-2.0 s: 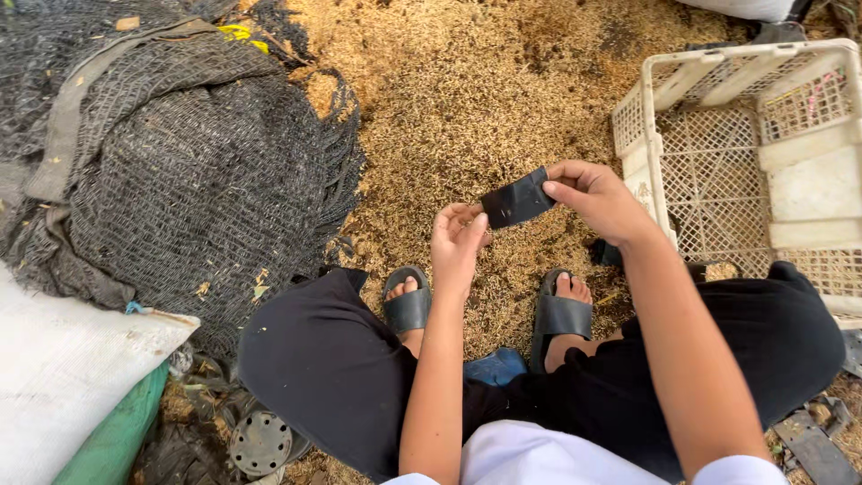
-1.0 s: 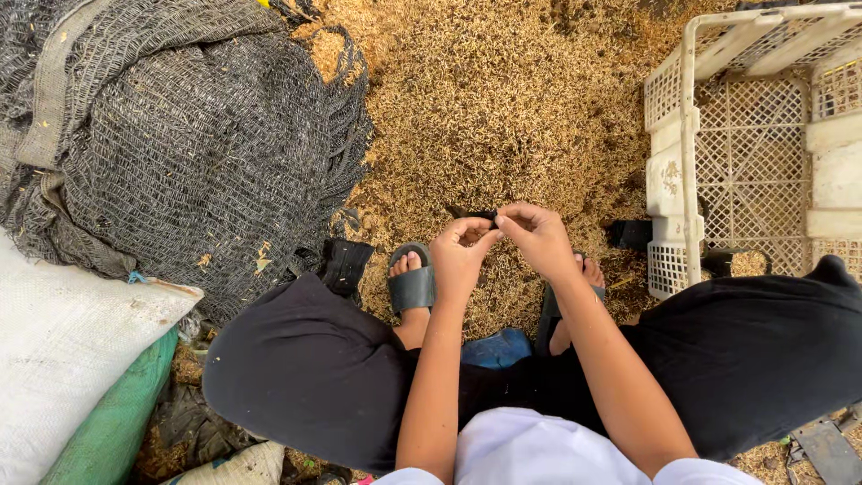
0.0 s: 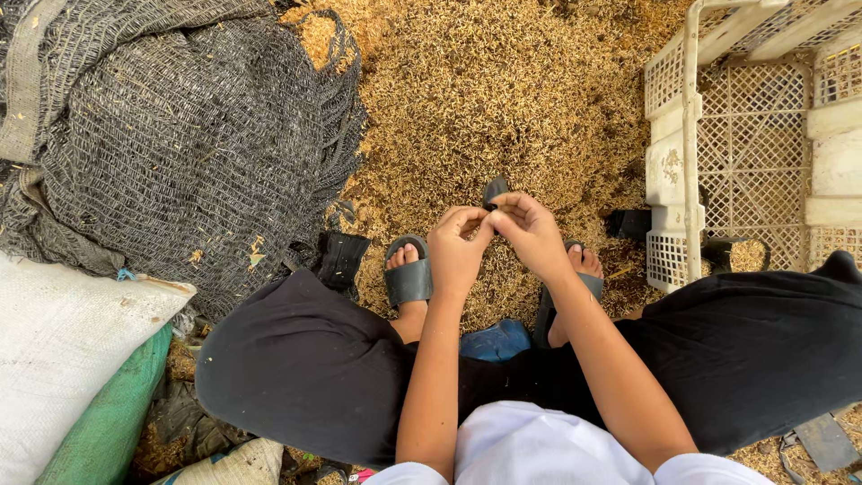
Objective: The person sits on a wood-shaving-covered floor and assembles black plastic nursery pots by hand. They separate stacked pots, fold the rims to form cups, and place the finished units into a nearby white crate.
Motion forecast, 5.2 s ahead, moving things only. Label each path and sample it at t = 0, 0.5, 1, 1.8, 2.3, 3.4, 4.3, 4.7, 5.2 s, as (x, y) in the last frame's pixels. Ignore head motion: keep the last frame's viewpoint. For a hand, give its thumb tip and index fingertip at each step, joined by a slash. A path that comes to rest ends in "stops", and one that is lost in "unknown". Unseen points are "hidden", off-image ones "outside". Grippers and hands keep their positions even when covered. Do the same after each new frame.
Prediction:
small black plastic nursery bag: (494, 194) (500, 196) (493, 207) (494, 216) (488, 222) (481, 221) (483, 220) (487, 217) (480, 219)
left hand: (491, 219)/(488, 216) (489, 219)/(479, 210) (478, 221)/(475, 210) (474, 222)/(464, 213) (470, 221)/(460, 214) (466, 221)/(473, 218) (449, 217)/(448, 218) (462, 217)/(460, 216) (452, 219)/(453, 215)
right hand: (500, 212)/(496, 206) (494, 216)/(496, 210) (505, 218)/(511, 212) (518, 217)/(526, 207) (508, 223)/(515, 211) (491, 227)/(502, 200) (493, 217)/(486, 209) (499, 208)/(491, 208) (497, 224)/(492, 223)

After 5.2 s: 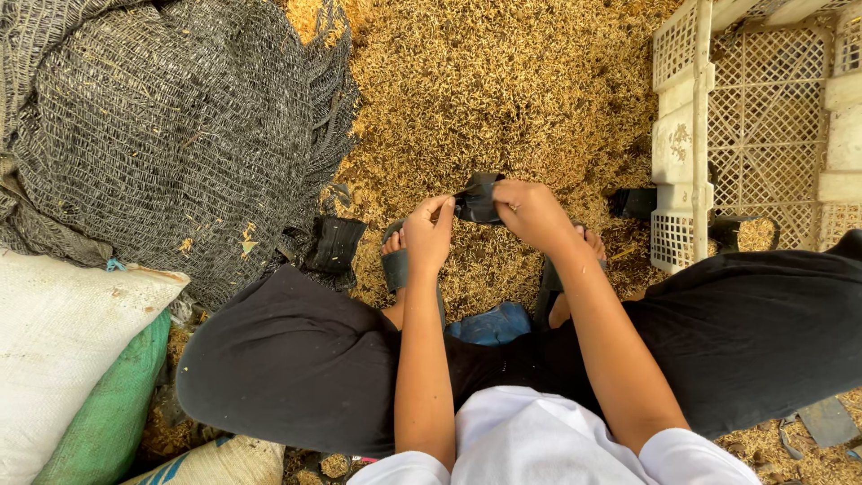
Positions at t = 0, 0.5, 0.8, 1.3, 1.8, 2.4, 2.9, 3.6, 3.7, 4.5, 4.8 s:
small black plastic nursery bag: (480, 199) (468, 210) (440, 202) (413, 208) (455, 202) (450, 214) (430, 224) (392, 225) (409, 217) (421, 216) (418, 219)
left hand: (450, 199)/(451, 195) (445, 211)/(444, 207) (410, 213)/(409, 211) (397, 212)/(394, 206) (432, 200)/(428, 193) (434, 208)/(440, 210) (415, 225)/(420, 208) (379, 234)/(377, 210) (392, 227)/(389, 205) (404, 224)/(404, 205) (406, 224)/(404, 204)
right hand: (496, 205)/(492, 203) (483, 222)/(482, 215) (464, 102)/(478, 70) (458, 211)/(461, 168) (467, 201)/(471, 180) (462, 203)/(474, 158) (487, 214)/(489, 165) (482, 225)/(476, 214) (489, 203)/(488, 198) (701, 179)/(706, 172) (684, 187)/(693, 174)

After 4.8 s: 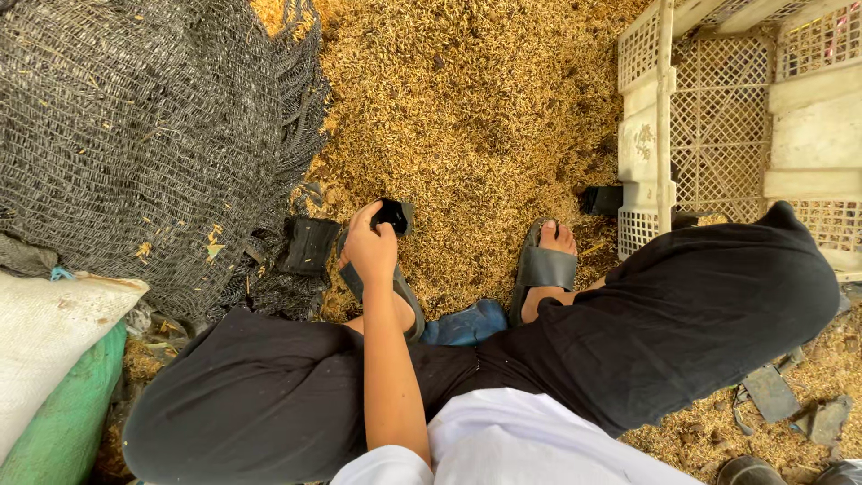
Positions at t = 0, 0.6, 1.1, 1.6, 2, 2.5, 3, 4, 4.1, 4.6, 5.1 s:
small black plastic nursery bag: (392, 217) (409, 227) (437, 206) (431, 208) (391, 216) (406, 209) (408, 217) (415, 208) (414, 206) (402, 215) (429, 210)
left hand: (380, 222)/(378, 202) (398, 236)/(396, 212) (437, 219)/(431, 190) (437, 216)/(417, 190) (395, 221)/(373, 196) (409, 216)/(389, 190) (410, 223)/(392, 196) (415, 212)/(395, 186) (415, 214)/(395, 189) (405, 224)/(384, 198) (423, 225)/(406, 196)
right hand: (646, 185)/(654, 172) (464, 232)/(460, 170) (454, 194)/(454, 179) (449, 189)/(438, 178) (500, 214)/(522, 213) (488, 230)/(491, 223) (468, 234)/(471, 223) (451, 205)/(445, 197) (451, 211)/(443, 201) (484, 139)/(496, 142) (453, 226)/(441, 197)

